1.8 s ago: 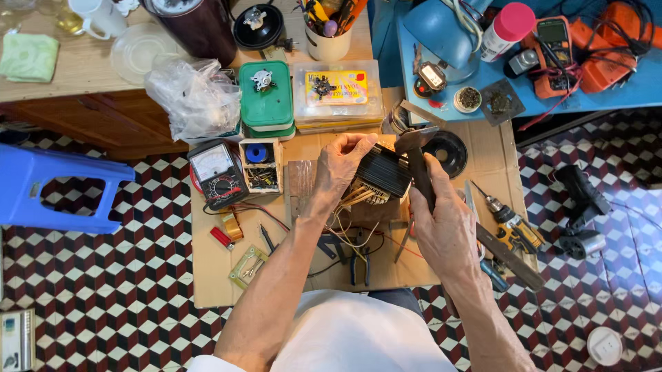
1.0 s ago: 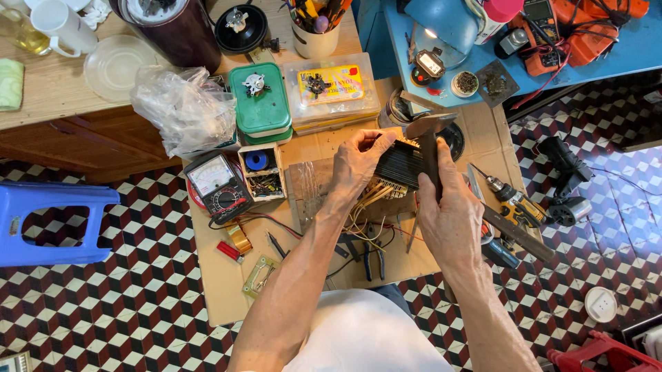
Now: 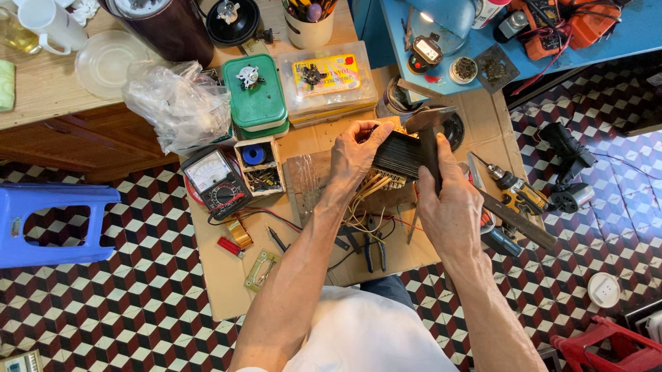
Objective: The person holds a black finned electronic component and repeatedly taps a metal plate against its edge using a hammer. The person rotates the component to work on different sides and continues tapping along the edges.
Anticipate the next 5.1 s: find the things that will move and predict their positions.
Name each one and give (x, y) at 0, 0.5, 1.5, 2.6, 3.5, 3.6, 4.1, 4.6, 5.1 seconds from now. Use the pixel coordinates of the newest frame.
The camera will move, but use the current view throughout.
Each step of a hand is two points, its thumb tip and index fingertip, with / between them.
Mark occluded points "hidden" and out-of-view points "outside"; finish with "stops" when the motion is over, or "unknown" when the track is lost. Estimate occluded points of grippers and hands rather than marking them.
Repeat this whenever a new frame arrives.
hammer with wooden handle: (430, 160) (422, 159) (443, 175) (432, 175) (407, 147) (413, 153) (449, 179) (426, 186) (396, 154)
black finned transformer with yellow wires: (398, 155) (395, 156) (400, 161) (396, 161) (378, 164) (378, 160) (382, 155) (379, 155) (371, 159)
left hand: (387, 127)/(382, 129) (385, 127)/(379, 129) (385, 129)/(379, 132) (380, 130)/(376, 133) (366, 157)/(362, 135) (365, 153)/(361, 130) (376, 150)/(358, 127) (349, 142)/(360, 129) (341, 153)/(354, 135)
right hand: (424, 173)/(442, 137) (416, 171)/(430, 137) (432, 181)/(444, 152) (425, 183)/(432, 155) (405, 159)/(397, 127) (415, 166)/(407, 136) (443, 189)/(443, 154) (422, 195)/(423, 163) (396, 168)/(393, 137)

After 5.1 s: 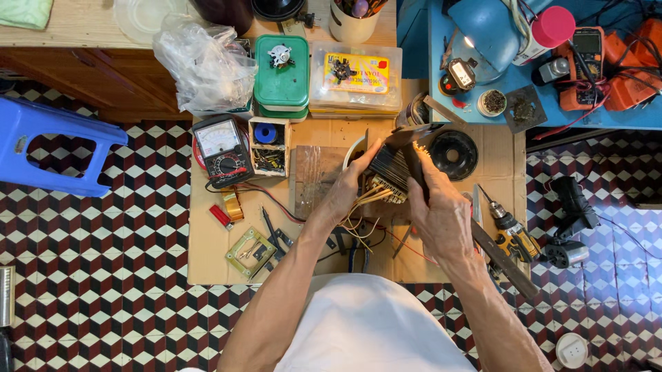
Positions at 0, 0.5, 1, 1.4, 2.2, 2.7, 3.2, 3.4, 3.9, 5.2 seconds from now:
hammer with wooden handle: (416, 173) (444, 211) (501, 246) (491, 225) (484, 235) (480, 241) stops
black finned transformer with yellow wires: (391, 167) (397, 171) (406, 169) (399, 175) (399, 176) (399, 176) (399, 176) (399, 176) (399, 176) (386, 185)
flat dark metal strip: hidden hidden (375, 148) (374, 146) (376, 140) (369, 198) (369, 208) (344, 203) (316, 182) hidden
flat dark metal strip: hidden hidden hidden hidden (460, 137) (390, 209) (391, 211) (414, 201) (444, 218) (434, 172)
left hand: (362, 156)/(379, 140) (368, 159)/(384, 145) (375, 156)/(383, 156) (401, 164)/(386, 146) (400, 159)/(386, 140) (391, 201)/(399, 195) (389, 209)/(397, 213) (352, 197)/(365, 197) (314, 184)/(320, 185) (427, 203)/(397, 140)
right hand: (412, 186)/(418, 154) (439, 222)/(446, 191) (494, 255)/(510, 244) (479, 221)/(491, 210) (489, 159)/(483, 161) (412, 226)/(410, 216) (403, 231)/(398, 230) (425, 223)/(416, 225) (449, 240)/(446, 237) (447, 191)/(437, 190)

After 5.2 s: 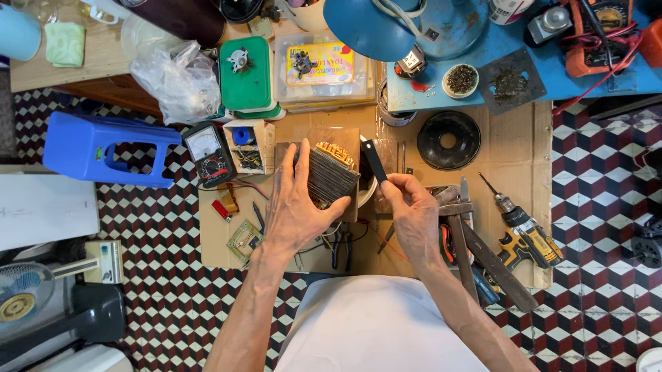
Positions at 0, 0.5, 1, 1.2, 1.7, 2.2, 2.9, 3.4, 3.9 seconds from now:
black finned transformer with yellow wires: (330, 178) (321, 166) (315, 162) (315, 163) (333, 178) (336, 180) stops
flat dark metal strip: (374, 163) (379, 163) (376, 179) (379, 178) (334, 166) (306, 159) stops
left hand: (346, 203)/(301, 138) (343, 170)/(287, 131) (343, 170)/(289, 130) (339, 169)/(290, 133) (309, 165)/(303, 151) (302, 168)/(300, 155) stops
right hand: (387, 185)/(382, 183) (390, 189)/(387, 184) (391, 198)/(388, 185) (391, 195)/(388, 182) (361, 188)/(357, 174) (328, 176)/(323, 163) (326, 178)/(320, 166) stops

